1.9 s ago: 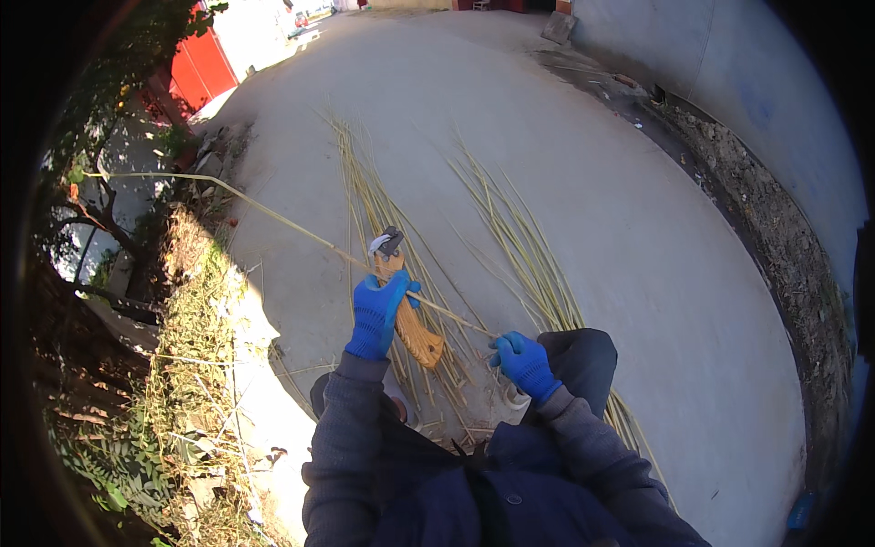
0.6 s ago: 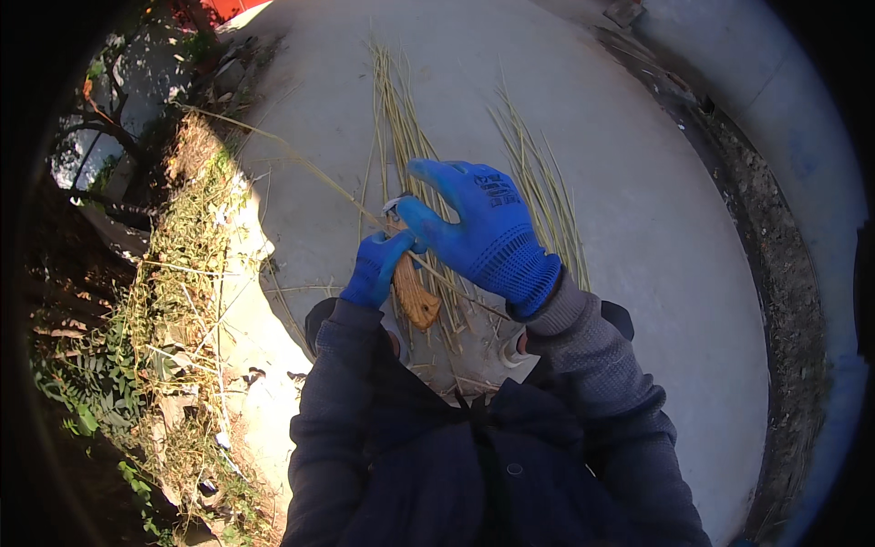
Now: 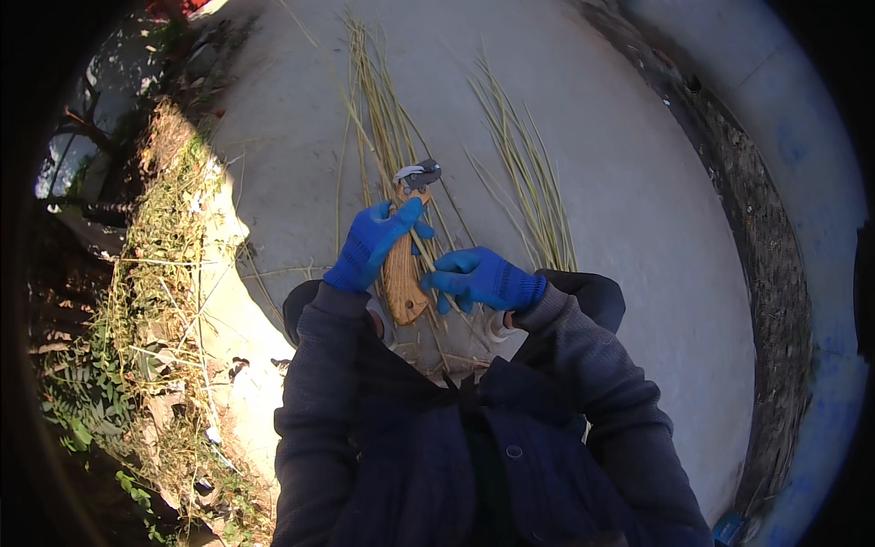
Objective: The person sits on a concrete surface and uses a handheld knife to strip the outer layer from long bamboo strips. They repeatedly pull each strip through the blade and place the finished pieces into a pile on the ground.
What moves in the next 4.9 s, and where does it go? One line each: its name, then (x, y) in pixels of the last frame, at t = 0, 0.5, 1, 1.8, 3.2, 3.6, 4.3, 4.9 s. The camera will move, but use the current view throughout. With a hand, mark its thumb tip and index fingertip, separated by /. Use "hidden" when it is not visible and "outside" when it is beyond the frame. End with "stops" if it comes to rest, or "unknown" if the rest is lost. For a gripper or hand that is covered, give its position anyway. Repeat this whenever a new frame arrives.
wooden-handled stripping knife: (403, 243) (408, 374) (424, 387) (414, 389) (443, 376) (464, 373) (420, 275) (459, 220)
long bamboo strip: (372, 150) (458, 173) (470, 175) (441, 223) (474, 239) (512, 224) (455, 248) (494, 217)
left hand: (411, 208)/(413, 213) (424, 356)/(426, 361) (445, 373)/(445, 375) (433, 374)/(433, 372) (461, 353)/(464, 359) (486, 357)/(485, 364) (433, 248)/(439, 253) (467, 193)/(470, 192)
right hand: (434, 277)/(432, 287) (457, 243)/(450, 253) (455, 243)/(448, 255) (441, 296)/(441, 307) (479, 358)/(478, 353) (504, 368)/(500, 366) (507, 398)/(517, 404) (599, 388)/(592, 361)

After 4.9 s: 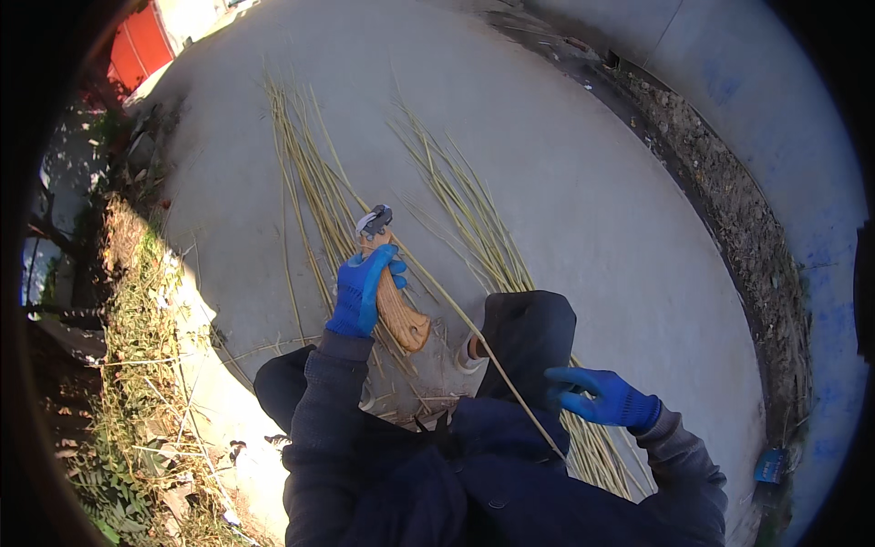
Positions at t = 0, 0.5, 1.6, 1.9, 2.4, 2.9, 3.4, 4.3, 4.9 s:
wooden-handled stripping knife: (384, 278) (359, 254) (214, 254) (147, 280) (175, 284) (246, 275) (272, 286) (306, 289) (306, 286)
long bamboo strip: (417, 265) (416, 257) (396, 291) (405, 334) (471, 319) (573, 343) (553, 349) hidden hidden
long bamboo strip: (381, 233) (381, 233) (381, 233) (381, 233) (381, 233) (381, 233) (381, 233) (381, 233) (373, 217)
left hand: (383, 250)/(389, 247) (347, 230)/(353, 226) (198, 242)/(206, 235) (130, 269)/(136, 261) (156, 267)/(163, 258) (239, 248)/(245, 240) (268, 260)/(275, 253) (310, 280)/(319, 280) (312, 284)/(319, 283)
right hand: (561, 403)/(549, 377) (510, 360)/(508, 350) (658, 374)/(653, 366) (708, 397)/(702, 390) (685, 405)/(681, 402) (629, 416)/(628, 414) (624, 459)/(622, 460) (431, 280)/(440, 276) (438, 290)/(438, 288)

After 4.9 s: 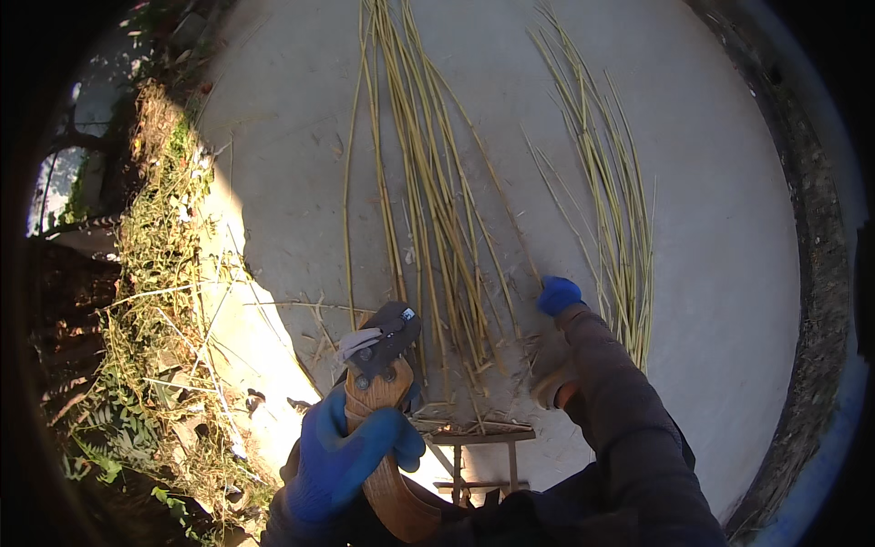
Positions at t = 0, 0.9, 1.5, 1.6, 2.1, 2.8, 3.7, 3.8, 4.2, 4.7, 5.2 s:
wooden-handled stripping knife: (377, 417) (362, 365) (380, 362) (397, 432) outside outside outside outside outside (413, 475) (402, 404)
long bamboo strip: (485, 157) (760, 309) (839, 327) (782, 294) (539, 216) (507, 260) (500, 295) (505, 333) (500, 309) (431, 396) (433, 340)
left hand: (390, 421)/(402, 405) (353, 338)/(364, 317) (375, 335)/(387, 319) (404, 417)/(417, 389) outside outside outside outside/(477, 545) outside/(483, 528) (418, 473)/(432, 432) (401, 394)/(413, 341)
right hand: (544, 290)/(543, 285) (756, 490)/(754, 491) (730, 501)/(725, 498) (689, 504)/(677, 494) (544, 466)/(523, 452) (501, 494)/(498, 480) (526, 503)/(510, 490) (546, 507)/(530, 498) outside/(500, 545) outside (579, 534)/(585, 522)

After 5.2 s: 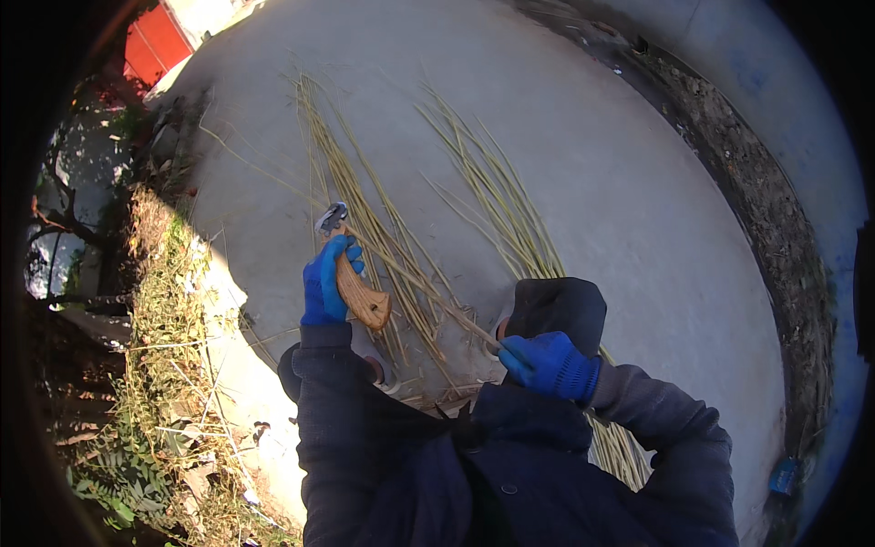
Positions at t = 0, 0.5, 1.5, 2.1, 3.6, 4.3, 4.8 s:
wooden-handled stripping knife: (346, 268) (379, 259) (413, 271) (280, 255) (326, 282) (334, 288) (336, 295)
long bamboo strip: (358, 238) (405, 232) (450, 248) (476, 298) (585, 321) hidden hidden
left hand: (340, 242)/(348, 236) (371, 234)/(376, 230) (409, 243)/(415, 239) (266, 235)/(273, 232) (325, 258)/(331, 254) (333, 267)/(343, 267) (340, 295)/(348, 292)
right hand: (508, 360)/(510, 351) (581, 369)/(573, 343) (557, 346)/(547, 330) (678, 396)/(678, 390) (612, 379)/(612, 379) (496, 236)/(504, 233) (456, 297)/(462, 291)

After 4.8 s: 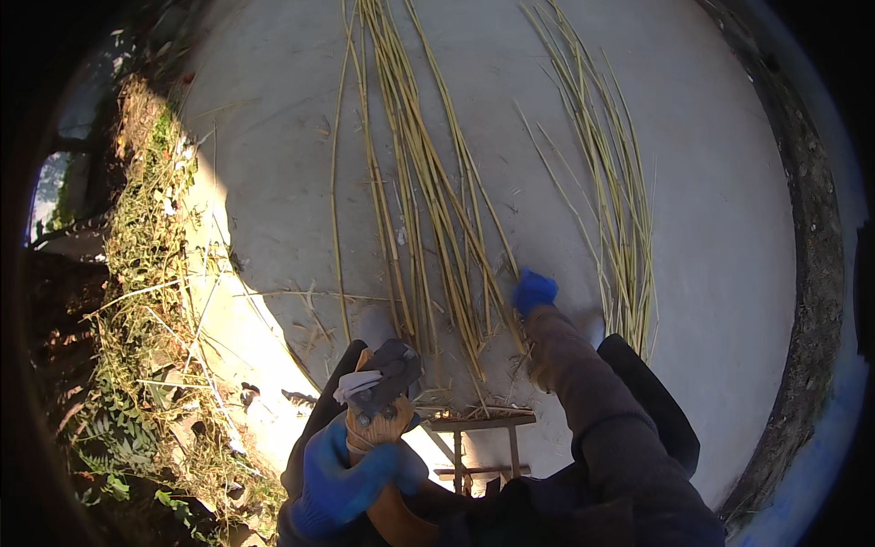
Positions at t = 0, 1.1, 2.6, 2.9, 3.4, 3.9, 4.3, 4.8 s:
wooden-handled stripping knife: (379, 438) (427, 524) outside outside outside outside (365, 421) (462, 435)
long bamboo strip: (462, 144) (525, 154) (538, 250) (545, 288) (547, 270) (449, 192) (404, 356) (500, 331)
left hand: (389, 448)/(400, 426) (448, 525)/(450, 499) outside outside/(464, 543) outside/(466, 545) (486, 546)/(488, 527) (346, 419)/(357, 368) (468, 426)/(476, 389)
right hand: (515, 288)/(524, 280) (562, 455)/(542, 439) (504, 511)/(520, 502) (502, 518)/(505, 512) (508, 518)/(511, 508) (509, 546)/(507, 532) outside/(567, 544) (622, 537)/(627, 513)

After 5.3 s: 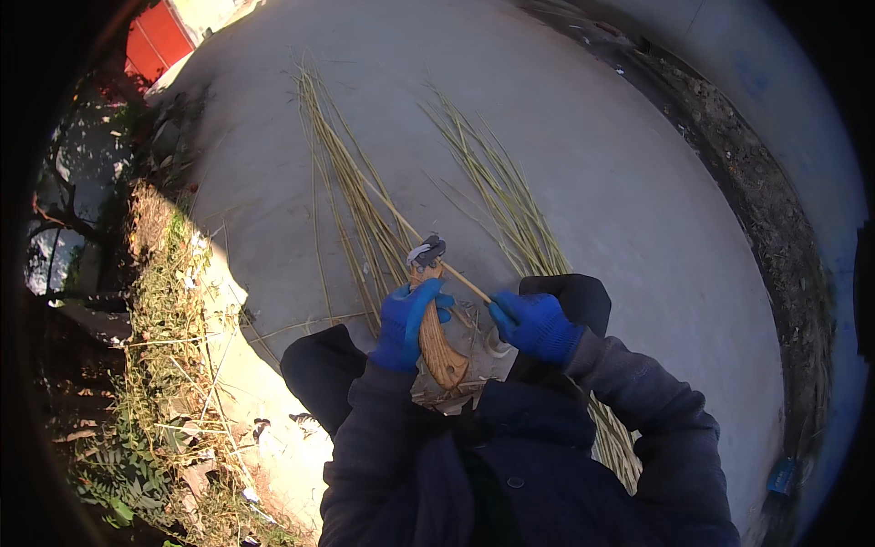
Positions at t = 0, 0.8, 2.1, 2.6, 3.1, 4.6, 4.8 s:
wooden-handled stripping knife: (429, 312) (339, 275) (269, 272) (308, 269) (411, 302) (333, 281) (334, 280)
long bamboo strip: (454, 272) (456, 252) (632, 381) (624, 404) hidden hidden hidden
left hand: (425, 279)/(429, 278) (328, 249)/(336, 242) (265, 247)/(273, 244) (314, 248)/(321, 240) (424, 284)/(421, 284) (340, 283)/(344, 281) (342, 278)/(343, 278)
right hand: (497, 319)/(501, 313) (556, 338)/(540, 328) (663, 413)/(661, 414) (639, 442)/(636, 441) (635, 309)/(642, 293) (455, 314)/(461, 311) (448, 313)/(454, 310)

